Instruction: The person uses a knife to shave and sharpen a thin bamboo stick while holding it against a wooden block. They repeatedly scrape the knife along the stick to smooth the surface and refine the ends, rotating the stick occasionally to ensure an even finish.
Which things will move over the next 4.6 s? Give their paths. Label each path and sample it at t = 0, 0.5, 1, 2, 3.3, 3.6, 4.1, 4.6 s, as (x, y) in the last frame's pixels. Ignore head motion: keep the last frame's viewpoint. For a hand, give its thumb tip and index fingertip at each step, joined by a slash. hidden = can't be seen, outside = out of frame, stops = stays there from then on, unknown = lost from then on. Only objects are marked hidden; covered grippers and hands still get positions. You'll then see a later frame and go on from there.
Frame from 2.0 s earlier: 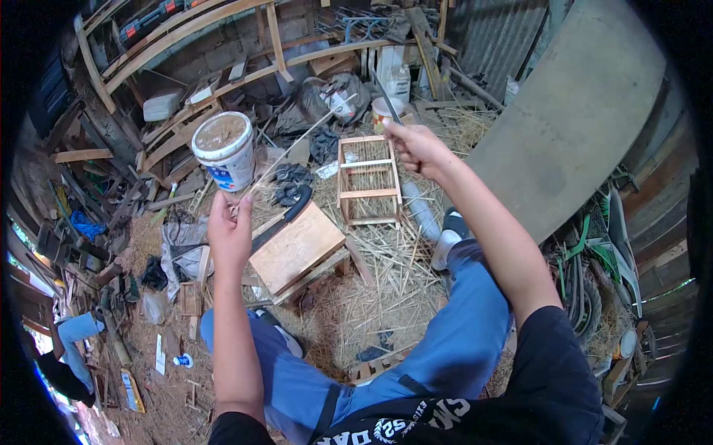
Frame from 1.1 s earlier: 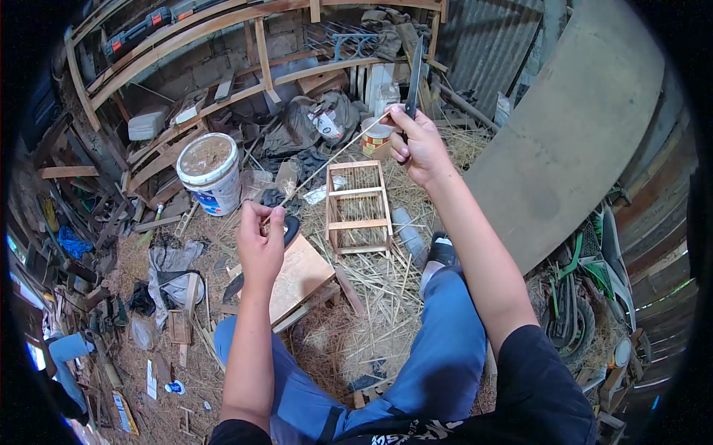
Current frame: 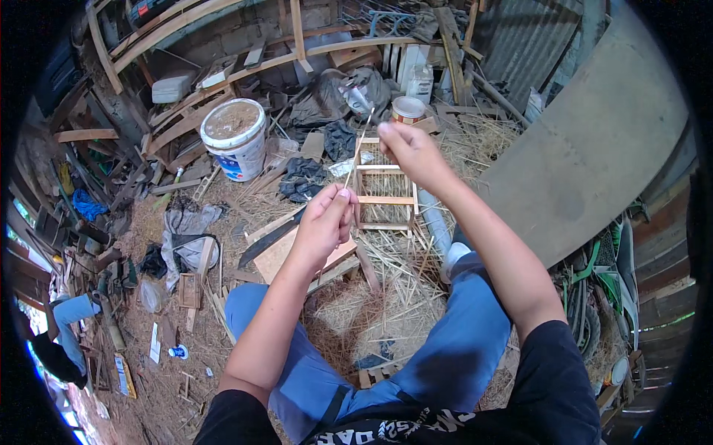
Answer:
thin bamboo stick: (349, 178) (340, 181) (331, 185) (289, 165) (307, 267) stops
small knife with black handle: (377, 120) (337, 187) (413, 126) (363, 137) (307, 274) (291, 290) (289, 290) (324, 257)
left hand: (347, 190)/(354, 202) (338, 191)/(344, 205) (331, 188)/(337, 198) (283, 167)/(288, 162) (277, 299)/(282, 302) (279, 301)/(281, 305) stops
right hand: (378, 132)/(379, 149) (353, 193)/(368, 190) (413, 128)/(425, 156) (356, 164)/(359, 167) (316, 276)/(331, 281) (299, 295)/(313, 298) (296, 294)/(312, 299) (334, 266)/(349, 274)

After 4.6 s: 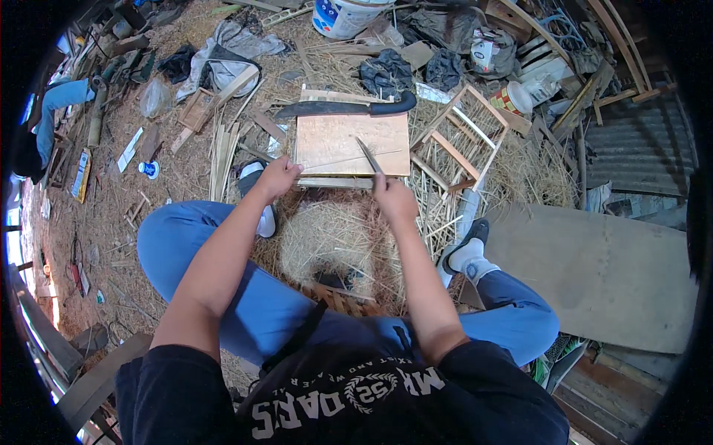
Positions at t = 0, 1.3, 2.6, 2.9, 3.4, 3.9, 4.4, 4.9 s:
thin bamboo stick: (349, 159) (355, 159) (354, 157) (358, 157) (363, 159) (355, 155) (359, 154) (428, 140)
small knife with black handle: (372, 161) (355, 172) (369, 174) (376, 171) (411, 173) (440, 176) (429, 150) (471, 142)
left hand: (302, 169)/(292, 175) (307, 165)/(292, 169) (307, 163)/(284, 158) (312, 163)/(288, 159) (317, 166)/(296, 157) (307, 162)/(289, 157) (301, 160)/(284, 146) (399, 151)/(394, 148)
right hand: (377, 177)/(382, 193) (370, 179)/(373, 197) (377, 183)/(385, 194) (395, 178)/(397, 192) (410, 182)/(410, 193) (437, 184)/(430, 195) (416, 143)/(414, 151) (471, 133)/(465, 136)

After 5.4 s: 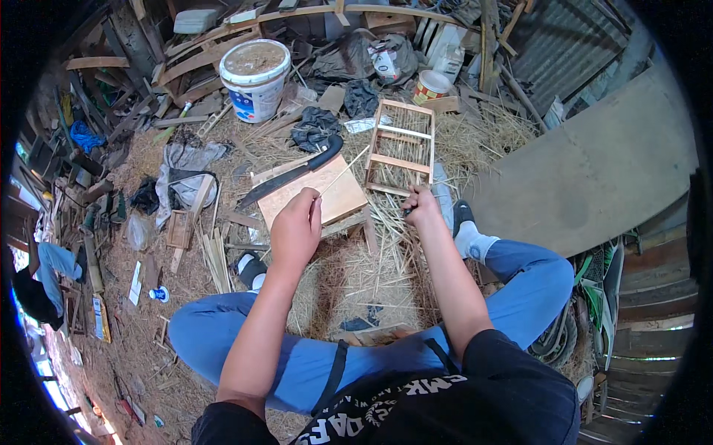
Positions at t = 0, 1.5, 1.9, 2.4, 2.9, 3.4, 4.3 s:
thin bamboo stick: (338, 178) (320, 229) stops
small knife with black handle: (408, 208) (330, 214) (319, 225) (323, 218) (319, 235) (334, 217) (344, 206)
left hand: (319, 201)/(315, 199) (311, 249)/(311, 254) (307, 243)/(311, 248) stops
right hand: (414, 183)/(410, 186) (337, 221)/(347, 235) (327, 229)/(342, 236) (330, 224)/(347, 233) (334, 232)/(351, 238) (345, 217)/(360, 227) (352, 211)/(364, 225)

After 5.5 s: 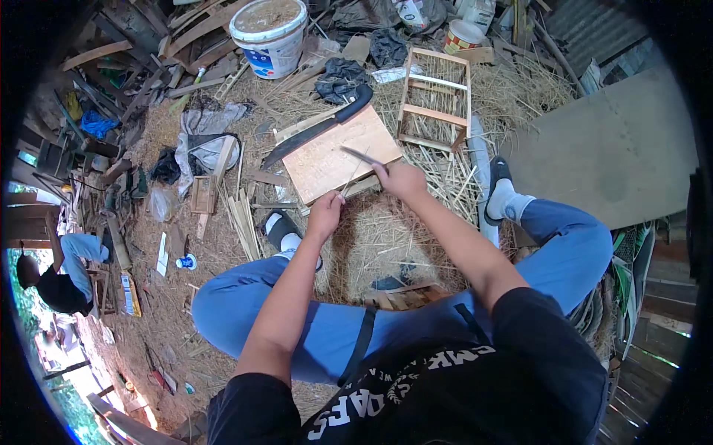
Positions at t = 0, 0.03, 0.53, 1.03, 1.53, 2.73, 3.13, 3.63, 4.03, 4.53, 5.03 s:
small knife with black handle: (369, 160) (367, 159) (364, 164) (356, 182) (362, 185) (368, 161) (356, 170) (375, 158) (361, 171) (359, 168) (366, 164)
right hand: (371, 174)/(387, 181) (374, 168)/(389, 178) (369, 180)/(387, 188) (374, 175)/(387, 185) (371, 191)/(392, 195) (368, 173)/(384, 185) (370, 169)/(384, 183) (374, 169)/(387, 182) stops

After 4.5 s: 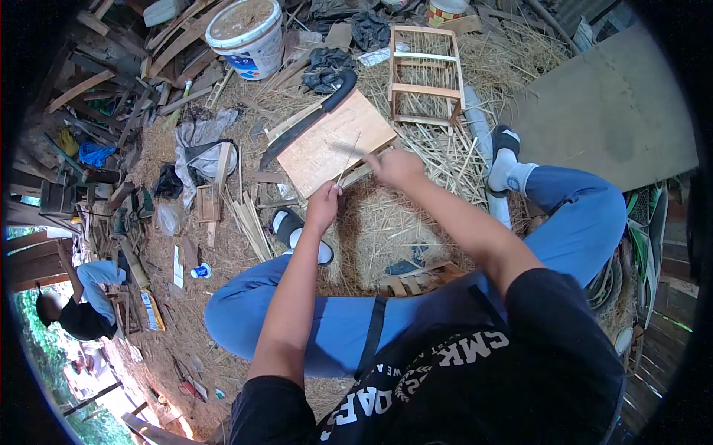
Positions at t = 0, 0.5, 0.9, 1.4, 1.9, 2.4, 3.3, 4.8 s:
small knife with black handle: (356, 154) (363, 149) (358, 165) (349, 174) (351, 161) (367, 142) (368, 143) (355, 167)
right hand: (367, 157)/(387, 172) (373, 155)/(391, 169) (369, 171)/(391, 173) (360, 179)/(381, 177) (361, 166)/(382, 172) (369, 154)/(389, 165) (369, 154)/(387, 165) (364, 170)/(386, 174)

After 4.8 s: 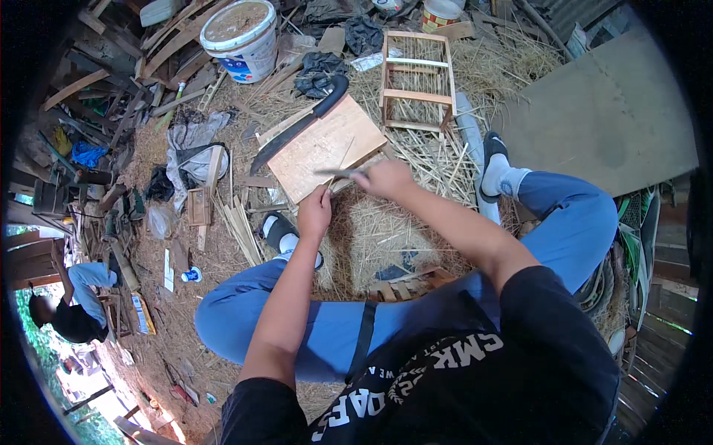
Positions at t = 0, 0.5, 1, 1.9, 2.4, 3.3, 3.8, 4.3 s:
small knife with black handle: (344, 174) (335, 176) (339, 178) (348, 154) (352, 156) (351, 155) (346, 163) (340, 168)
right hand: (353, 177)/(375, 181) (347, 180)/(369, 186) (350, 184)/(371, 188) (355, 165)/(375, 173) (358, 162)/(379, 173) (354, 169)/(374, 178) (358, 167)/(378, 176) (349, 172)/(370, 181)

